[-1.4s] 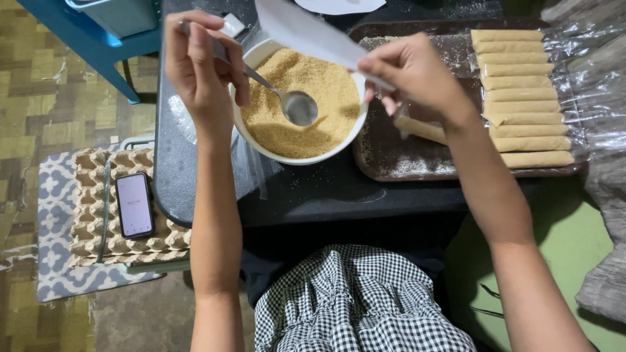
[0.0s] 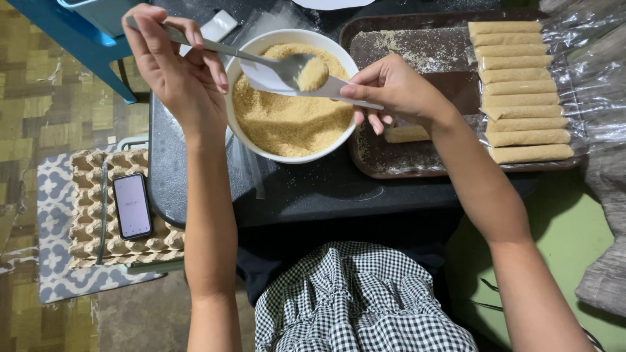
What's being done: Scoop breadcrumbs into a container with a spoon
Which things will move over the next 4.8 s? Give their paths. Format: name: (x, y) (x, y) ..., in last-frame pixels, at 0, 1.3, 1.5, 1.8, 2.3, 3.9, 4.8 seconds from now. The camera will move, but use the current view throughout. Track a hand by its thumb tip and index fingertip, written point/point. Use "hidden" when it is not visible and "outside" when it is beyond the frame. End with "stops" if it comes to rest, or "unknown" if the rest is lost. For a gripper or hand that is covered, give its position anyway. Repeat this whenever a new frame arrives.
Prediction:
metal spoon: (240, 55) (202, 38) (191, 38) (189, 39) (195, 41) (207, 48) (212, 52)
white paper funnel: (305, 83) (314, 39) (317, 33) (341, 25) (384, 17) hidden hidden
crumb-filled plastic sleeve: (406, 133) (415, 125) (415, 124) hidden hidden hidden (433, 44)
left hand: (145, 31)/(169, 24) (91, 60)/(111, 42) (92, 60)/(98, 37) (98, 59)/(102, 34) (101, 54)/(104, 31) (105, 50)/(117, 33) (109, 47)/(130, 35)
right hand: (342, 96)/(340, 109) (355, 76)/(351, 87) (359, 69)/(348, 79) (373, 60)/(351, 63) (388, 38)/(365, 48) unknown

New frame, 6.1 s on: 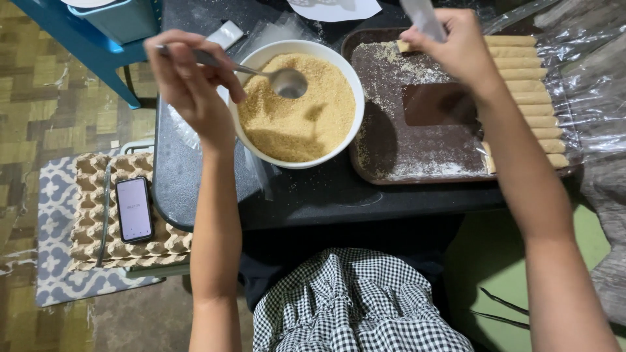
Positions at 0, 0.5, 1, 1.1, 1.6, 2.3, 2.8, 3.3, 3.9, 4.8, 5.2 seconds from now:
metal spoon: (240, 68) (250, 83) (236, 87) stops
white paper funnel: (421, 14) (365, 28) (337, 32) (345, 29) (337, 38) (358, 51) (290, 157) (319, 33) (316, 40) (215, 43) (235, 39)
clear plastic sleeve: hidden hidden hidden hidden (242, 172) (229, 184) (298, 235) (359, 183) (392, 144) (356, 143) (354, 140)
left hand: (176, 53)/(204, 49) (205, 34)/(228, 40) (203, 72)/(222, 92) (197, 86)/(204, 99) (256, 179)/(239, 194) (225, 214)/(236, 207) (324, 271)/(342, 259) (372, 215)/(384, 202) (329, 73)/(319, 29) (219, 46)/(231, 49) (249, 49)/(250, 44)
right hand: (402, 36)/(414, 43) (349, 76)/(344, 53) (339, 65)/(332, 71) (346, 62)/(339, 71) (344, 73)/(343, 79) (350, 107)/(350, 113) (302, 208)/(275, 205) (299, 101)/(298, 94) (317, 76)/(306, 26) (324, 73)/(315, 50) (324, 84)/(315, 69)

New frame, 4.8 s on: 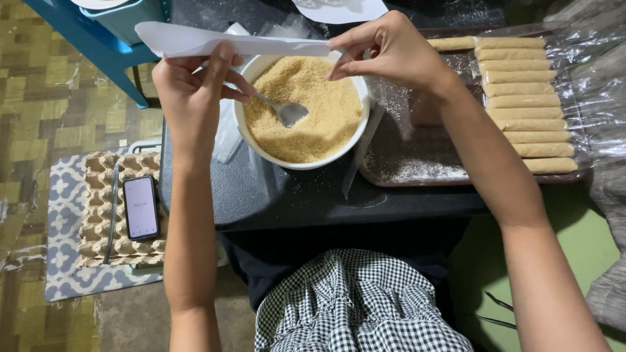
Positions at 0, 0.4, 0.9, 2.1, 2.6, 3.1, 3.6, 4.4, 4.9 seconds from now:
metal spoon: (262, 98) (262, 98) (262, 98) (262, 98) (262, 98) (265, 70) (274, 71) (257, 82) (257, 82)
white paper funnel: (225, 43) (245, 40) (251, 44) (278, 40) (365, 15) (404, 4) (411, 13) (420, 9) (438, 10)
clear plastic sleeve: (364, 145) (362, 141) (364, 137) (376, 142) (386, 122) (400, 114) (414, 106) (415, 66) (422, 75)
left hand: (229, 47)/(241, 50) (259, 50)/(260, 45) (270, 45)/(273, 36) (299, 38)/(300, 33) (197, 21)/(195, 17) (236, 24)/(257, 31) (253, 18)/(266, 34) (227, 28)/(205, 14) (384, 125)/(375, 88)
right hand: (334, 74)/(324, 51) (333, 85)/(324, 70) (342, 93)/(332, 74) (345, 80)/(330, 69) (375, 40)/(366, 39) (433, 16)/(420, 10) (406, 10)/(395, 17) outside/(402, 11) outside/(420, 5)

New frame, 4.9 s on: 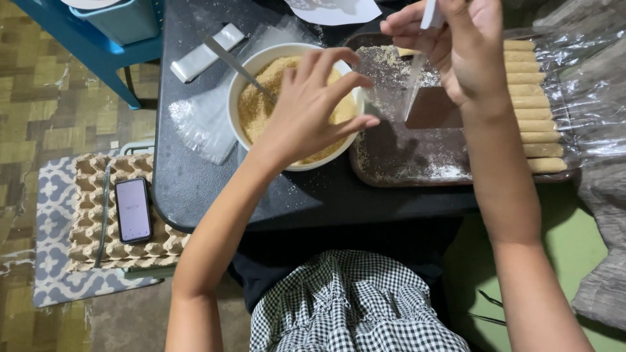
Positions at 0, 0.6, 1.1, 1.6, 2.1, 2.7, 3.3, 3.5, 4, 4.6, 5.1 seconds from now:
metal spoon: (250, 78) (250, 78) (250, 78) (250, 78) (263, 77) (245, 57) (250, 37) (254, 39) (231, 25) (212, 69) (230, 71)
white paper funnel: (430, 12) (438, 5) (402, 15) (355, 7) (314, 31) (302, 53) (302, 62) (303, 61) (304, 41) (293, 48) (300, 55)
clear plastic sleeve: (416, 76) (416, 102) (441, 105) (424, 98) (403, 117) (394, 120) (395, 124) (396, 126) (395, 126) (380, 123) (377, 118)
left hand: (379, 126)/(369, 89) (414, 169)/(415, 182) (412, 234)/(430, 211) (164, 35)/(138, 11) (230, 13)/(251, 39) (162, 11)/(190, 20) (161, 23)/(193, 27) (161, 31)/(197, 27) (119, 35)/(165, 28) (122, 53)/(156, 53) (156, 54)/(192, 55)
right hand: outside/(413, 7) outside (404, 4)/(391, 22) (379, 16)/(376, 35) (353, 57)/(348, 64) (353, 71)/(352, 88) (352, 78)/(345, 91) (352, 75)/(354, 96) (351, 69)/(346, 79) (343, 76)/(338, 86) (343, 78)/(339, 87)

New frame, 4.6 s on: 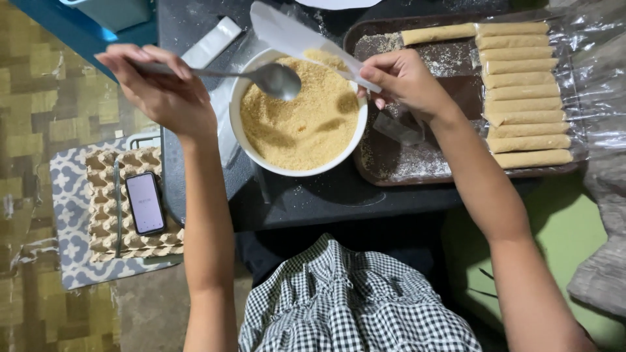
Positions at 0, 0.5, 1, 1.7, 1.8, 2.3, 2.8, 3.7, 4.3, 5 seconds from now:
metal spoon: (215, 73) (235, 72) (241, 70) (267, 84) (266, 82) (242, 64) (264, 40) (256, 72) stops
white paper funnel: (305, 43) (312, 49) (309, 60) (309, 62) (307, 62) (313, 69) (314, 73) (334, 31) (329, 38) (353, 21)
left hand: (112, 64)/(151, 61) (151, 62)/(192, 59) (169, 60)/(201, 57) (225, 37)/(245, 60) (205, 32)/(238, 57) (139, 21)/(180, 36) (175, 22)/(211, 33) (153, 27)/(193, 42) (167, 22)/(206, 38) (169, 28)/(207, 43)
right hand: (362, 76)/(354, 85) (360, 76)/(356, 84) (358, 82)/(349, 85) (365, 85)/(351, 79) (365, 82)/(350, 77) (367, 85)/(355, 86) (368, 87)/(357, 91) (386, 71)/(372, 74) (384, 76)/(370, 71) (396, 72)/(380, 73)

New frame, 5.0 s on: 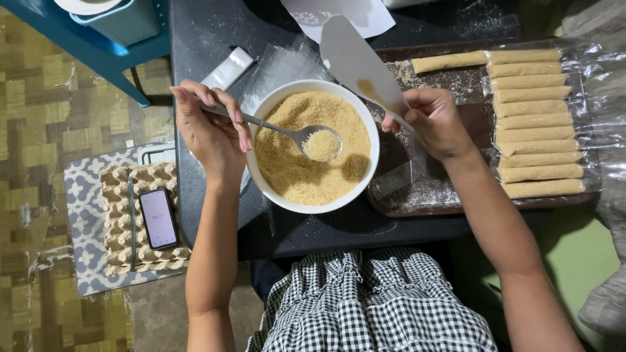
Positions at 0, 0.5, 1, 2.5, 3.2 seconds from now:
metal spoon: (267, 125) (269, 126) (265, 129) (263, 126) (228, 118)
white paper funnel: (360, 66) (508, 38) hidden (308, 121) (313, 108)
clear plastic sleeve: (409, 171) (431, 130) (534, 123) (420, 165) (420, 163)
left hand: (175, 96)/(213, 103) (178, 95)/(217, 105) (175, 100)/(211, 108) (177, 148)/(212, 135) (117, 145)/(151, 127)
right hand: (407, 119)/(390, 114) (488, 79)/(491, 62) outside (363, 137)/(352, 137) (365, 132)/(355, 131)

